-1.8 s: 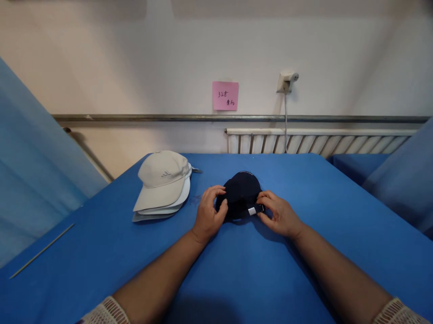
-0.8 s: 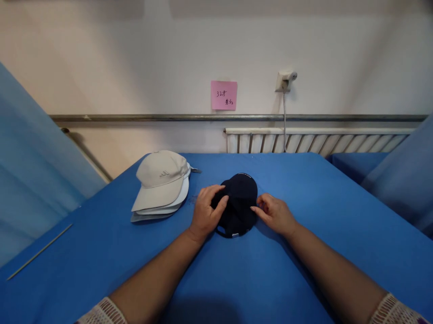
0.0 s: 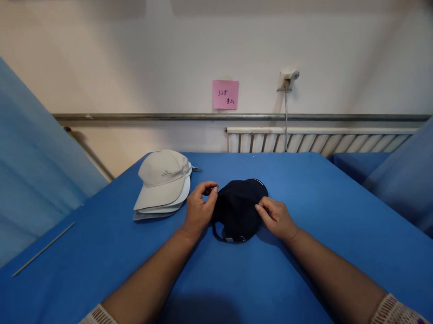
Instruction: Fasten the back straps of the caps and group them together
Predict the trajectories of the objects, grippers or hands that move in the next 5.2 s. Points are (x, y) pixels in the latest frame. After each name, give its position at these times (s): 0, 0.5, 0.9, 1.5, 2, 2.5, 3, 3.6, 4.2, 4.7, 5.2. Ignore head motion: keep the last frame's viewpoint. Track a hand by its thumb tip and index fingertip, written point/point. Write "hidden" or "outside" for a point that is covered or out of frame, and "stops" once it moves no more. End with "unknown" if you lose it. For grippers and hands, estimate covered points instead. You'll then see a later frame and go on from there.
left hand: (218, 190)/(219, 186) (227, 201)/(230, 202) (230, 201)/(233, 201) (234, 210)/(236, 207) (231, 216)/(235, 206) (227, 213)/(229, 215) (224, 195)/(223, 193) (232, 205)/(232, 196) (225, 197)/(226, 201) (236, 207)/(240, 195) (235, 208)/(239, 202)
right hand: (259, 207)/(263, 215) (251, 208)/(257, 210) (259, 198)/(266, 210) (258, 202)/(262, 212) (256, 205)/(260, 215) (253, 209)/(259, 218) (258, 204)/(261, 212) (262, 201)/(264, 212) (257, 206)/(260, 214) (253, 213)/(255, 220) (248, 224)/(251, 229)

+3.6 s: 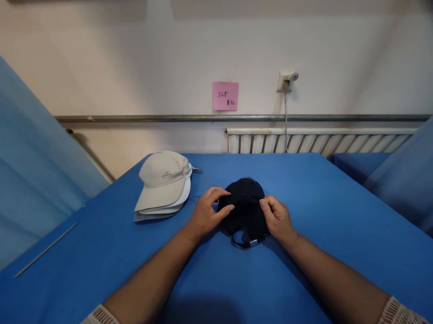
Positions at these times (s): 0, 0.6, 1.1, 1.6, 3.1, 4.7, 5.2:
navy baseball cap: (244, 209) (242, 209) (245, 211) (243, 214) (233, 217) hidden (313, 162)
left hand: (231, 206)/(231, 197) (225, 197)/(226, 202) (236, 208)/(240, 196) (234, 208)/(239, 203) (205, 195)/(211, 191) (224, 205)/(228, 203) (224, 204)/(227, 202)
right hand: (262, 202)/(264, 212) (257, 206)/(259, 215) (253, 214)/(255, 221) (248, 224)/(251, 230) (267, 195)/(271, 201) unknown

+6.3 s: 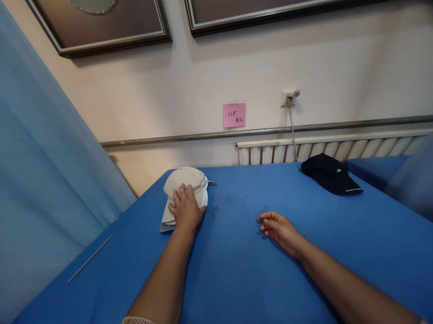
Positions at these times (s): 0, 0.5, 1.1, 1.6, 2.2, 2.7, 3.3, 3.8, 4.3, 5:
beige baseball cap: (183, 186) (182, 187) (181, 188) (181, 188) (181, 179) (242, 182) (252, 207) (280, 207) (257, 195) (255, 199)
right hand: (263, 222)/(262, 219) (259, 221)/(260, 221) (260, 223)/(259, 222) (260, 222)/(259, 221) (258, 220)/(257, 219) (286, 197)/(285, 197) (279, 196)/(277, 200) (294, 192)/(286, 196) (276, 199)/(278, 196) (277, 216)/(268, 215)

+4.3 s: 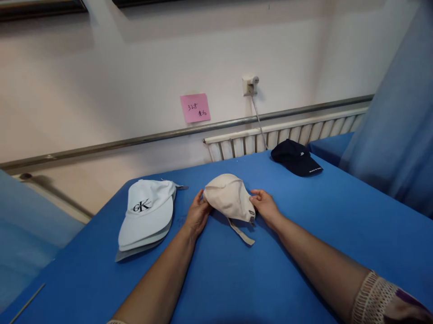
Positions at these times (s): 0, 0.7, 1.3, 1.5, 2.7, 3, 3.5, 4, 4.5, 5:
beige baseball cap: (229, 196) (225, 203) (226, 202) (226, 202) (221, 201) stops
left hand: (214, 200)/(205, 188) (201, 210)/(198, 203) (226, 256)/(237, 246) (224, 262)/(239, 252) (228, 226)/(231, 230) (228, 226)/(231, 232) (228, 228)/(230, 234) (229, 229)/(231, 234) (230, 230)/(232, 227) (228, 230)/(231, 230)
right hand: (248, 197)/(250, 193) (249, 216)/(239, 218) (247, 225)/(241, 223) (249, 230)/(238, 225) (239, 225)/(235, 219) (238, 227)/(234, 221) (237, 229)/(234, 224) stops

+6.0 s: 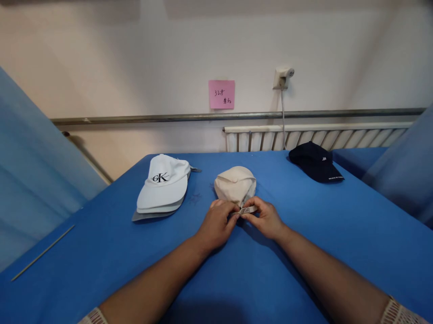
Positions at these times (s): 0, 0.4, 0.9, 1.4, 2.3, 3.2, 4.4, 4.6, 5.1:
right hand: (243, 215)/(245, 210) (245, 209)/(243, 207) (244, 209)/(246, 206) (245, 206)/(249, 206) (245, 204)/(244, 206) (250, 200)/(248, 197) (252, 198)/(251, 197) (250, 203)/(250, 199) (250, 208)/(253, 201)

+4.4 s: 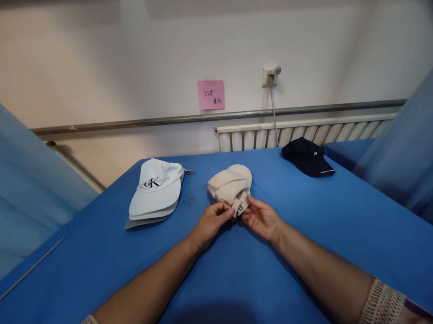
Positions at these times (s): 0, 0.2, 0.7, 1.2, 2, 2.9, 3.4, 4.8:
right hand: (245, 198)/(244, 197) (243, 203)/(243, 198) (244, 208)/(246, 201) (240, 208)/(238, 201) (238, 207)/(241, 205) (236, 208)/(240, 204) (234, 210)/(237, 207) (233, 212)/(235, 208)

